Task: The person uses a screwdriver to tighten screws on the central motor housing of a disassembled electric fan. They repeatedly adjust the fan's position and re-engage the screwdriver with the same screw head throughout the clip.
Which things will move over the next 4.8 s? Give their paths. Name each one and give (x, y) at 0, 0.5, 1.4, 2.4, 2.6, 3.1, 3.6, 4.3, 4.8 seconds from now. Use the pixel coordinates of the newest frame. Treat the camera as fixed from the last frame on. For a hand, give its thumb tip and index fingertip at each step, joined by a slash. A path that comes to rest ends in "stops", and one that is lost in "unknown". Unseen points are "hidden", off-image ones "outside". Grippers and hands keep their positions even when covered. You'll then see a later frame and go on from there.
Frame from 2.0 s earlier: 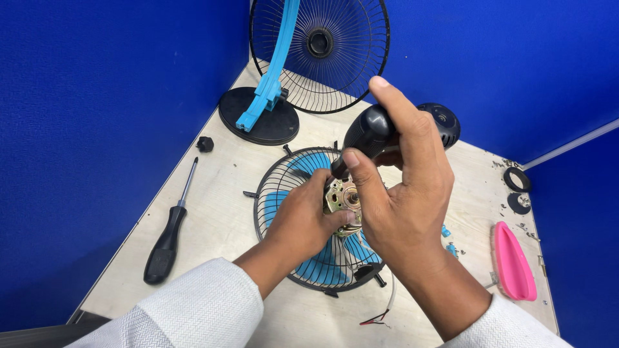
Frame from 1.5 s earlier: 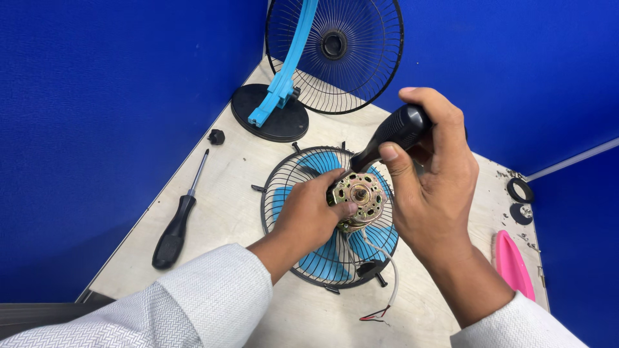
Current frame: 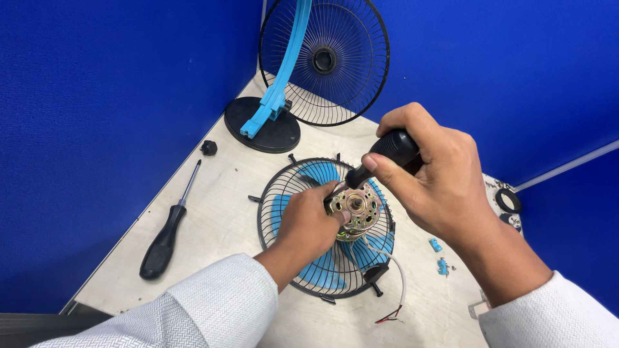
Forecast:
black-handled screwdriver: (379, 159) (393, 155) (391, 170) (375, 150) (375, 147) (372, 145) (374, 150) (386, 151) (384, 150)
left hand: (349, 213)/(339, 185) (374, 225)/(346, 188) (373, 234)/(355, 189) (372, 230)/(345, 195) (372, 226)/(330, 180) (367, 219)/(324, 187) (364, 218)/(328, 193) (366, 220)/(329, 195) (367, 223)/(329, 194)
right hand: (366, 158)/(388, 132) (361, 137)/(378, 141) (388, 137)/(386, 154) (380, 145)/(378, 113) (395, 140)/(385, 99) (390, 139)/(383, 99) (407, 146)/(392, 110) (408, 138)/(407, 95) (415, 145)/(415, 113)

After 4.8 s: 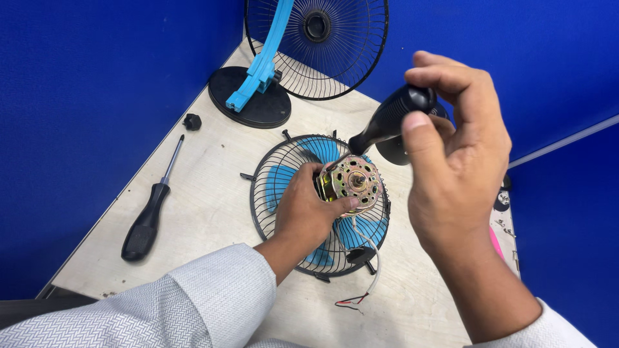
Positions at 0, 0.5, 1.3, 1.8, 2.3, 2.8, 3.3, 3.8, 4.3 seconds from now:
black-handled screwdriver: (381, 124) (391, 130) (395, 122) (463, 131) (441, 155) (444, 155) (435, 158) (418, 167) (428, 157)
brass fan motor on grille with blue blades: (351, 185) (353, 186) (353, 184) (337, 193) (323, 196) (324, 195) (325, 197) (332, 204) (330, 196)
left hand: (360, 204)/(320, 174) (363, 205)/(321, 176) (363, 205)/(324, 168) (335, 204)/(323, 165) (318, 197)/(315, 166) (321, 196)/(317, 164) (323, 197)/(319, 165) (342, 174)/(351, 154) (367, 209)/(355, 206)
right hand: (415, 118)/(417, 80) (409, 111)/(435, 81) (384, 128)/(401, 106) (486, 138)/(523, 84) (459, 161)/(491, 116) (460, 161)/(491, 114) (457, 178)/(458, 125) (446, 129)/(431, 127) (476, 112)/(419, 140)

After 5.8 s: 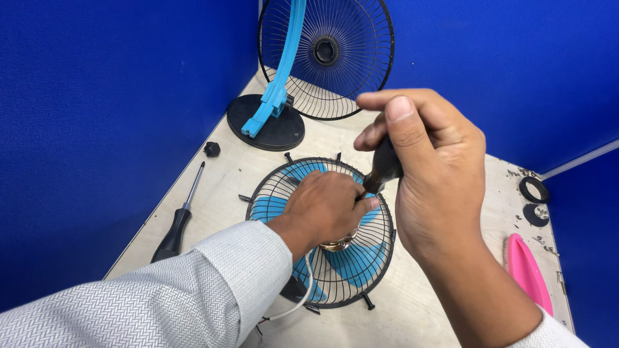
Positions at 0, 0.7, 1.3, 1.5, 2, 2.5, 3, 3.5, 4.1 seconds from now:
black-handled screwdriver: (384, 164) (386, 159) (387, 159) (388, 157) (391, 157) (384, 151) (379, 159) (346, 163) (345, 159)
brass fan motor on grille with blue blades: (337, 237) (339, 238) (339, 237) (338, 239) (338, 238) (342, 223) (340, 222) (338, 213) (342, 219)
left hand: (381, 205)/(357, 219) (380, 204)/(353, 222) (378, 201)/(354, 220) (379, 201)/(356, 216) (380, 204)/(354, 223) (357, 200)/(346, 194) (349, 219)/(319, 221) (320, 218)/(309, 203) (315, 219)/(317, 211)
right hand: (402, 104)/(375, 113) (416, 128)/(396, 120) (401, 132)/(418, 112) (419, 130)/(401, 112) (413, 124)/(396, 109) (425, 127)/(390, 116) (394, 142)/(395, 116) (355, 154)/(355, 113) (364, 145)/(358, 107)

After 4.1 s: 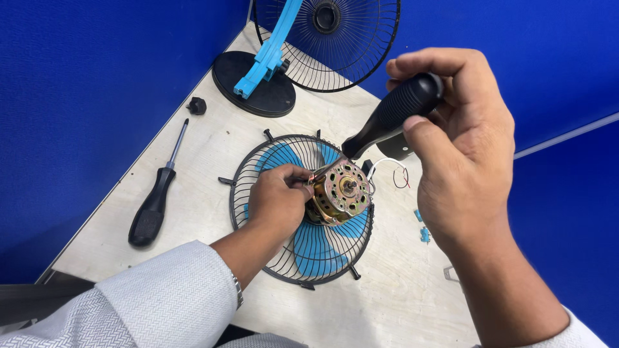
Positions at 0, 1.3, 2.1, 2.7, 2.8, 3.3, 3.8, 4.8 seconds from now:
black-handled screwdriver: (377, 126) (383, 147) (389, 144) (386, 144) (384, 146) (376, 138) (377, 142) (378, 135)
brass fan motor on grille with blue blades: (340, 192) (340, 195) (339, 196) (336, 199) stops
left hand: (312, 190)/(315, 182) (298, 188)/(305, 192) (302, 193)/(299, 192) (299, 193)/(299, 191) stops
right hand: (402, 112)/(405, 66) (403, 117)/(429, 81) (410, 135)/(425, 72) (400, 134)/(413, 109) (395, 150)/(390, 105) (395, 140)/(396, 98) (393, 111)/(415, 86) (445, 112)/(407, 76)

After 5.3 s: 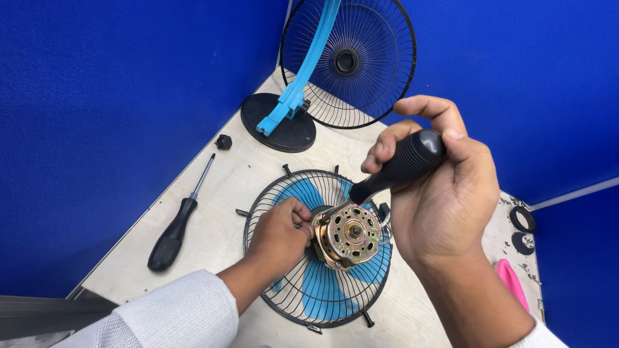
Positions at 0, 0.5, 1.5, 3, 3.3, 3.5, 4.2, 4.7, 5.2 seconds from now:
black-handled screwdriver: (385, 177) (395, 187) stops
left hand: (311, 227)/(310, 222) (314, 227)/(313, 224) (314, 227)/(314, 226) (317, 229)/(316, 226) (316, 229)/(312, 226) (318, 230)/(316, 227) (317, 231)/(313, 224) (319, 232)/(317, 228) (321, 236)/(317, 229)

